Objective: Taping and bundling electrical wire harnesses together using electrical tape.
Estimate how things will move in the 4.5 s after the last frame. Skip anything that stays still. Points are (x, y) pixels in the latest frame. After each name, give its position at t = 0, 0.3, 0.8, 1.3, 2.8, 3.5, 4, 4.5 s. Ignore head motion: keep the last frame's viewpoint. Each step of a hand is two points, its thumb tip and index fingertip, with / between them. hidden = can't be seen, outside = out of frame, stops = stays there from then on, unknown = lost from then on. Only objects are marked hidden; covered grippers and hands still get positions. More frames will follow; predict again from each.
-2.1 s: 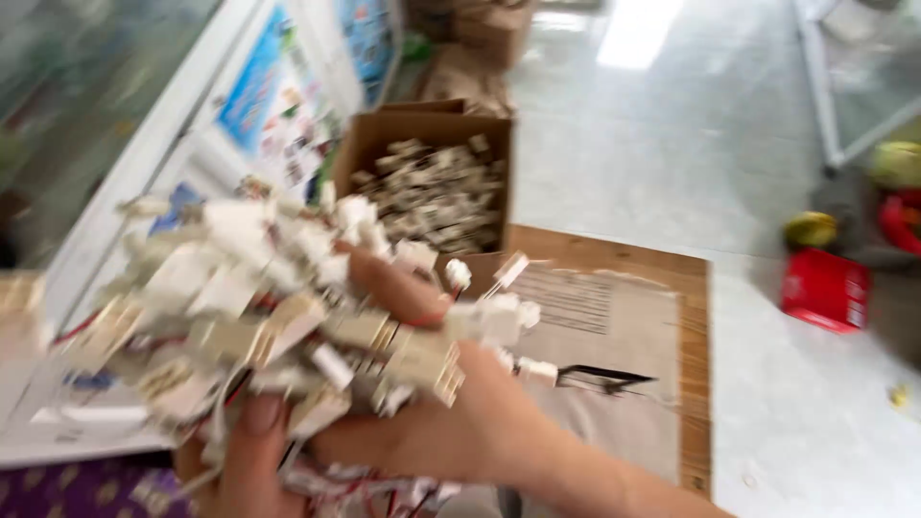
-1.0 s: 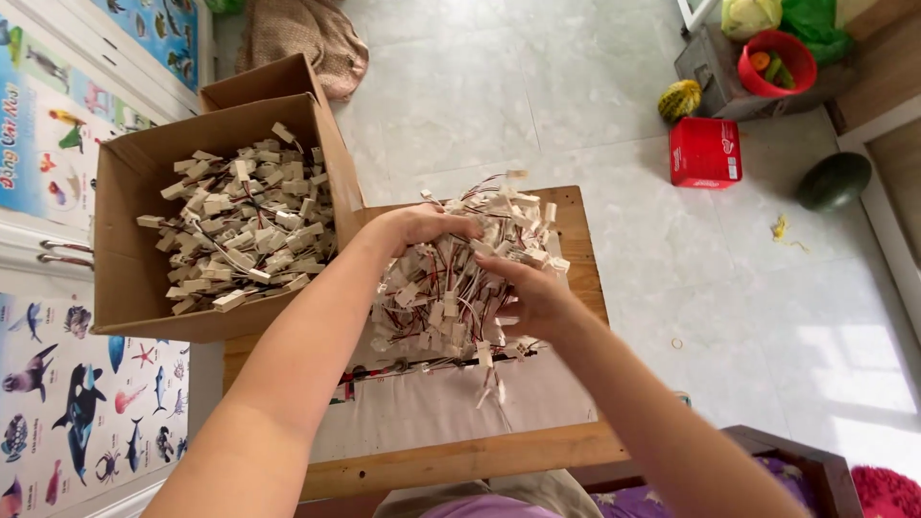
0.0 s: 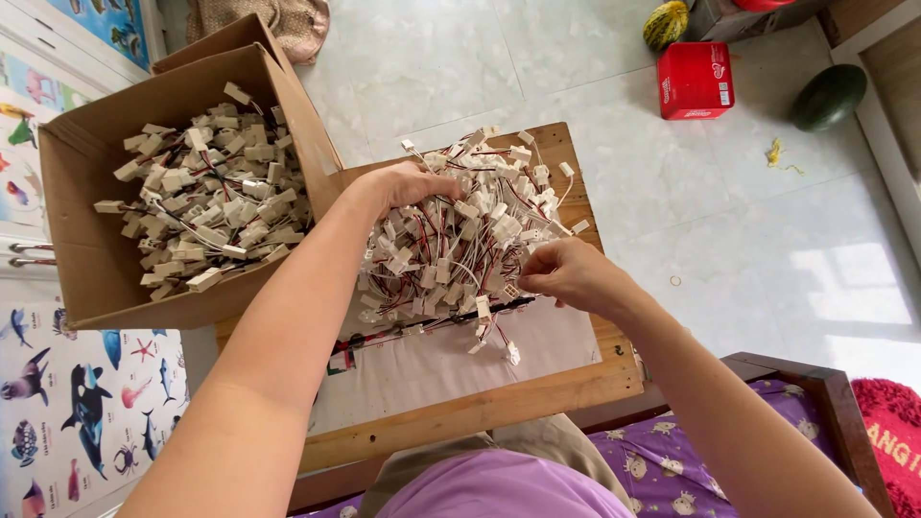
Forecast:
bunch of wire harnesses with white connectors: (463, 230) (465, 230) (469, 232) (463, 237) (403, 301) stops
black electrical tape roll: hidden hidden (322, 408) (322, 408) (322, 408) (322, 408) (322, 408) (256, 442)
loose red wire with white connector: hidden hidden (494, 332) (494, 338) (370, 455) outside hidden hidden
left hand: (460, 199)/(429, 189) (462, 201)/(426, 182) (462, 202)/(421, 190) (456, 207)/(406, 204) (355, 485)/(378, 472) outside outside (293, 456)/(273, 437)
right hand: (518, 283)/(523, 286) (520, 281)/(519, 278) (505, 317)/(498, 312) (511, 337)/(504, 337) (547, 422)/(536, 409) unknown

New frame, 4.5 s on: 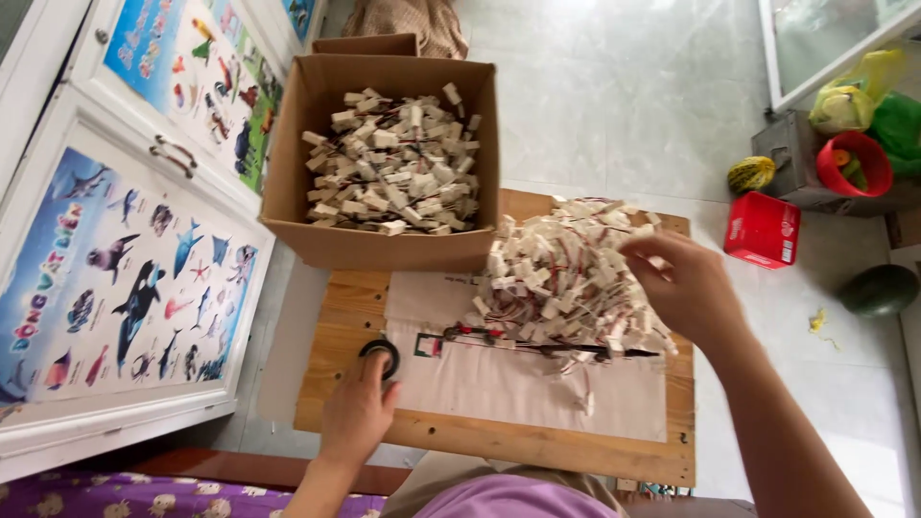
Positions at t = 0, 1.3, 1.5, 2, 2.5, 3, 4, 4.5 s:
black electrical tape roll: (378, 358) (390, 364) (384, 370) (402, 368) (455, 365) (464, 349) (459, 360) (509, 383)
wire harness with white connectors: hidden (495, 323) (458, 320) (440, 332) (455, 330) (457, 329) (446, 360) (490, 361)
left hand: (395, 385)/(384, 363) (394, 384)/(405, 376) (383, 385)/(394, 384) (394, 380)/(406, 383) (457, 381)/(462, 381) (467, 359)/(468, 369) (369, 332)/(460, 357) (475, 421)/(502, 402)
right hand: (627, 256)/(622, 244) (512, 330)/(487, 308) (470, 329)/(464, 321) (443, 339)/(446, 329) (478, 342)/(477, 332) (485, 344)/(479, 333) (479, 371)/(475, 370) (530, 350)/(519, 350)

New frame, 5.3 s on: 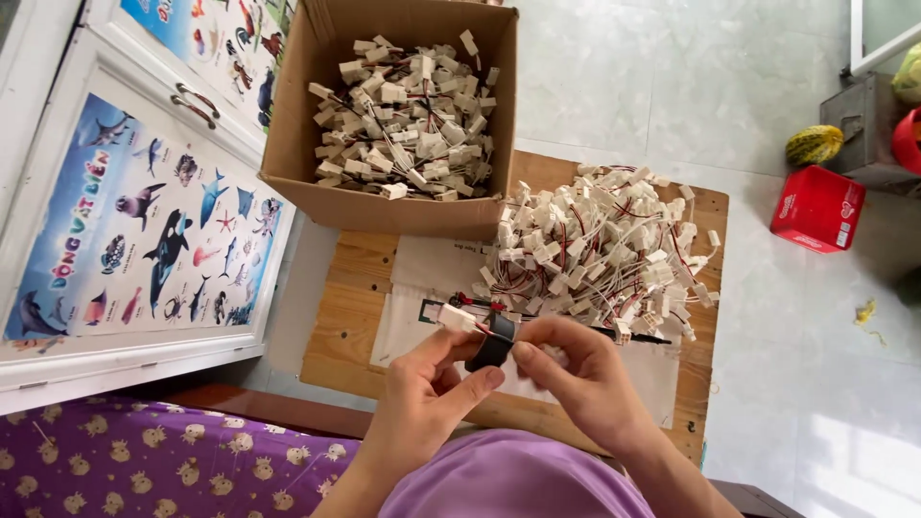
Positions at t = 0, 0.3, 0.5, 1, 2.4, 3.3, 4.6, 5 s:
cardboard box of wire harnesses: (394, 118) (394, 118) (394, 118) (394, 118) (394, 118) (394, 118) (187, 378) outside
black electrical tape roll: (492, 342) (494, 357) (493, 362) hidden (377, 262) (410, 303) hidden hidden
wire harness with white connectors: (486, 329) (502, 323) (493, 343) (444, 431) (395, 320) stops
wire harness with white connectors: hidden hidden hidden hidden (687, 240) (459, 311) (533, 295) (537, 263)
left hand: (499, 379)/(488, 338) (512, 368)/(495, 327) (496, 355)/(500, 361) (483, 394)/(498, 391) (414, 269)/(387, 239) (440, 308)/(416, 283) (139, 492)/(104, 480) outside
right hand: (519, 356)/(517, 351) (512, 344)/(510, 323) (513, 350)/(509, 334) (489, 401)/(480, 381) (679, 248)/(681, 225) (480, 320)/(478, 313) (553, 306)/(547, 289) (557, 266)/(552, 256)

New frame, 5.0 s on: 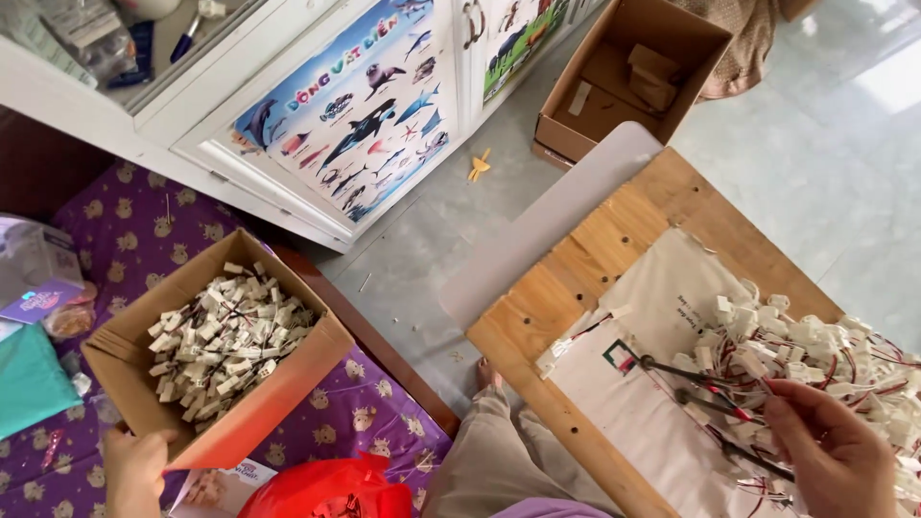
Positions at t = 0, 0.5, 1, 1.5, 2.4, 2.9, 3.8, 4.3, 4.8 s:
cardboard box of wire harnesses: (219, 350) (293, 322) stops
black electrical tape roll: hidden (172, 319) (561, 334) (685, 412) (709, 402) (717, 403) outside (783, 468) (781, 465)
wire harness with white connectors: (748, 386) (717, 377) (731, 382) (718, 378) (734, 394) (737, 396) (760, 448) (748, 452) (767, 448)
left hand: (175, 426)/(143, 423) (203, 311)/(177, 312) (556, 350)/(562, 332) (688, 428)/(664, 318) (729, 415)/(699, 314) (740, 416)/(710, 313) outside/(857, 323) (757, 363)/(769, 405) (786, 497)/(747, 403)
right hand: (776, 407)/(770, 392) (737, 395)/(736, 380) (746, 394)/(744, 386) (722, 408)/(725, 407) (740, 426)/(740, 416) (743, 429)/(741, 419) (769, 476)/(765, 461) (782, 513)/(770, 509) (785, 487)/(766, 479)

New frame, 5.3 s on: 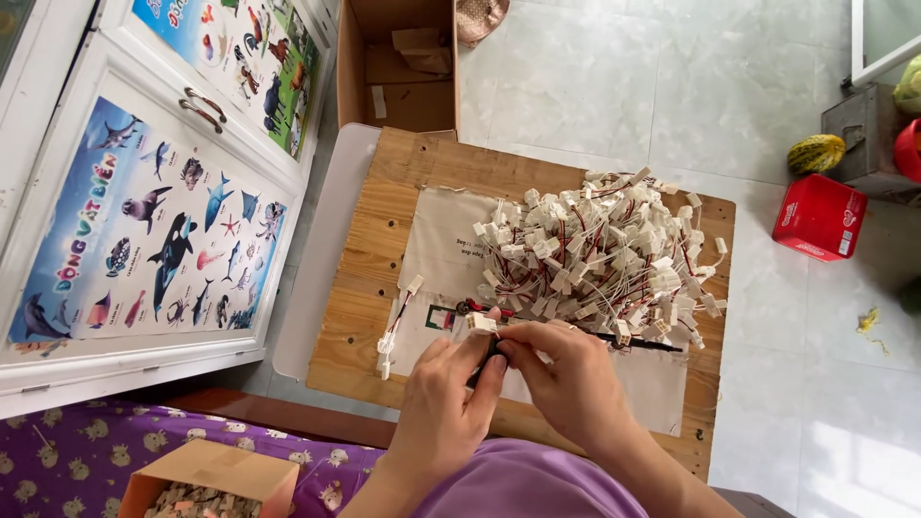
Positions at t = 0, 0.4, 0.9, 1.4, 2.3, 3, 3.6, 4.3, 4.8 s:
black electrical tape roll: (486, 360) (471, 413) (446, 322) (387, 281) (413, 301) (424, 292) (472, 328) (472, 322) (496, 306)
wire harness with white connectors: (492, 329) (452, 405) (496, 341) (407, 311) hidden hidden (398, 316) stops
wire harness with white connectors: hidden hidden hidden hidden (469, 304) (463, 302) (470, 308) (477, 304) (470, 328)
left hand: (500, 361)/(502, 320) (485, 365)/(500, 368) (472, 329)/(454, 302) (420, 291)/(388, 267) (443, 295)/(421, 284) (442, 303)/(427, 280) (477, 325)/(414, 272) (484, 311)/(433, 270) (398, 268)/(431, 193)
right hand: (508, 347)/(504, 333) (479, 378)/(472, 367) (489, 349)/(481, 351) (629, 319)/(596, 314) (480, 313)/(482, 309) (487, 319)/(482, 307) (500, 325)/(500, 314) (499, 328)/(498, 318) (508, 346)/(510, 346)

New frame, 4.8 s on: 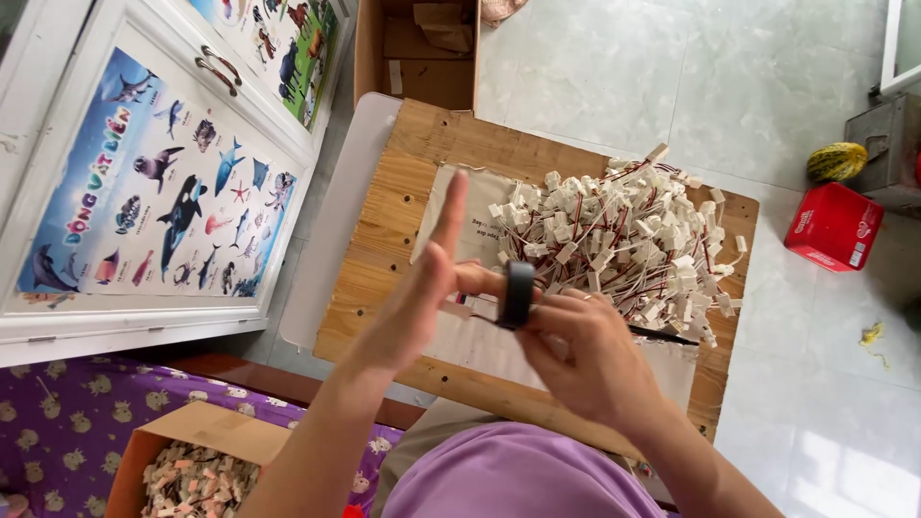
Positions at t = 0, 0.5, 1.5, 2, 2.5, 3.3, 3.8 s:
black electrical tape roll: (517, 294) (525, 318) (474, 398) (457, 295) (395, 268) (440, 264) (453, 315)
wire harness with white connectors: (486, 315) (499, 331) (467, 375) (492, 305) (400, 332) (368, 325) (368, 325)
wire harness with white connectors: hidden hidden hidden hidden (643, 172) (487, 289) (486, 292)
left hand: (424, 247)/(454, 176) (423, 285)/(453, 202) (470, 346)/(486, 348) (488, 305)/(467, 276) (419, 281)/(393, 252) (473, 270)/(449, 251) (454, 319)/(459, 288)
right hand: (520, 336)/(522, 337) (533, 352)/(527, 350) (481, 381)/(478, 350) (497, 339)/(493, 344) (650, 153)/(663, 154) (502, 294)/(501, 284) (512, 310)/(512, 302)

